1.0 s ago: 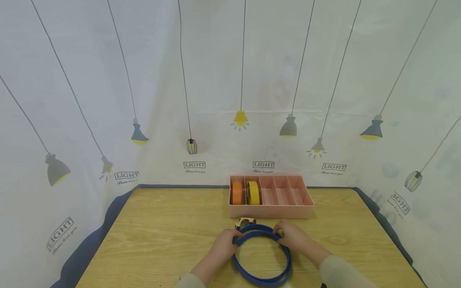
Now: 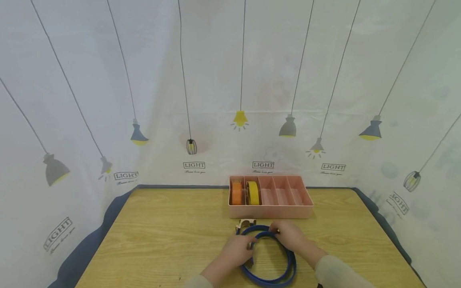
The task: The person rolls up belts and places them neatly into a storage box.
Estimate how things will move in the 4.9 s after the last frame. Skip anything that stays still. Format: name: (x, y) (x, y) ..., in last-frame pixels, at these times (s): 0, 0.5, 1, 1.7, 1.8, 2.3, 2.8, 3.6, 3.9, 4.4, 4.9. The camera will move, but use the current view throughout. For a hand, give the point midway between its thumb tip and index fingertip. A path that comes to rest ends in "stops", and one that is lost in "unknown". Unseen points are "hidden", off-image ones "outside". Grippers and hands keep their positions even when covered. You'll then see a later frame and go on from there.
blue belt with gold buckle: (268, 255) (269, 256) (269, 257) (265, 257) (265, 257) (264, 258) (263, 258) (260, 253) (260, 252) (259, 251) (255, 250)
left hand: (254, 242) (256, 252) (256, 246) (255, 242) (256, 243) (254, 239) (256, 239) (251, 220) (246, 214) (238, 217) (217, 215)
right hand: (271, 229) (268, 233) (262, 240) (261, 238) (261, 239) (260, 240) (258, 242) (253, 218) (251, 221) (247, 227) (271, 218)

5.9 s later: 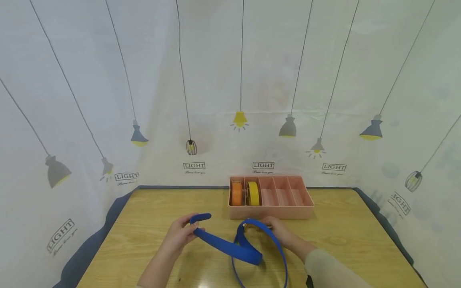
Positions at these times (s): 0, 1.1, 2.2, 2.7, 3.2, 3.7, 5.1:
blue belt with gold buckle: (249, 251) (241, 240) (238, 242) (236, 243) (238, 242) (244, 242) (248, 247)
left hand: (200, 215) (167, 207) (169, 222) (171, 224) (171, 225) (182, 227) (207, 234)
right hand: (258, 223) (315, 198) (321, 216) (263, 268) (281, 236) (300, 203) (288, 242)

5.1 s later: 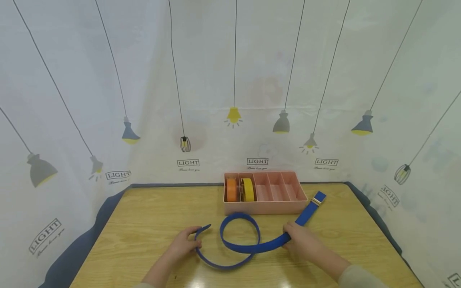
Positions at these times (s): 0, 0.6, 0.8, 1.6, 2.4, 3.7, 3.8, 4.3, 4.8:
blue belt with gold buckle: (243, 242) (245, 240) (245, 243) (246, 243) (246, 228) (337, 239) (341, 243) (331, 248) (332, 252)
left hand: (203, 231) (217, 236) (216, 236) (215, 237) (220, 239) (216, 231) stops
right hand: (283, 237) (270, 234) (271, 239) (293, 226) (267, 220) (310, 180) (311, 183) (317, 191) (299, 202)

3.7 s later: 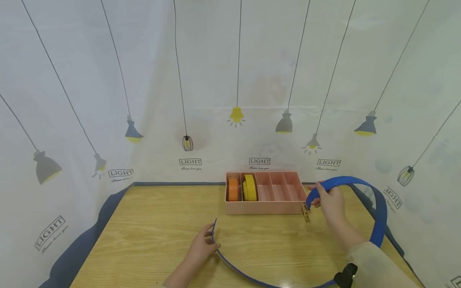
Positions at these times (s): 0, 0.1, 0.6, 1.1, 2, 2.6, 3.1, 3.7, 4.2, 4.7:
blue belt with gold buckle: (339, 240) (343, 244) (333, 248) (334, 252) (338, 243) (326, 237) stops
left hand: (217, 230) (218, 230) (219, 231) (219, 229) (218, 230) (223, 230) (231, 229) (230, 230) (234, 230) (236, 229)
right hand: (313, 181) (313, 184) (319, 192) (301, 202) (257, 267) (253, 241) (239, 239) (237, 237) (238, 240) (241, 236)

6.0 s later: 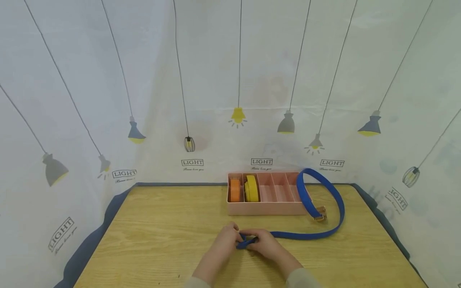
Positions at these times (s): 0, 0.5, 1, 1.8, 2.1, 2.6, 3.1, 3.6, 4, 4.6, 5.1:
blue belt with gold buckle: (326, 234) (325, 234) (324, 232) (322, 233) (316, 226) (314, 225) (313, 225) (310, 228) (308, 230) (307, 231) (305, 229)
left hand: (241, 237) (240, 240) (239, 238) (242, 240) (241, 242) (240, 241) (241, 244) (236, 246) stops
right hand: (243, 234) (243, 236) (246, 236) (247, 238) (252, 234) (247, 242) (245, 243) (249, 243) (248, 245) (248, 245) (252, 244)

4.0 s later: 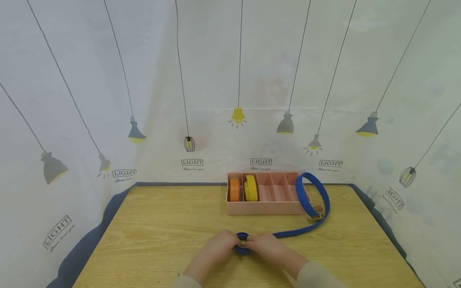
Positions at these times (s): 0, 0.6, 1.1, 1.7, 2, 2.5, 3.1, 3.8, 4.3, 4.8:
blue belt with gold buckle: (307, 229) (306, 230) (303, 228) (303, 231) (301, 229) (296, 230) (295, 231) (290, 231) stops
left hand: (238, 244) (238, 249) (237, 248) (238, 246) (238, 247) (242, 247) (239, 248) (243, 243) (240, 244) (248, 243)
right hand: (247, 244) (248, 244) (251, 243) (251, 240) (253, 241) (252, 244) (254, 242) (251, 241) (256, 240) (255, 242)

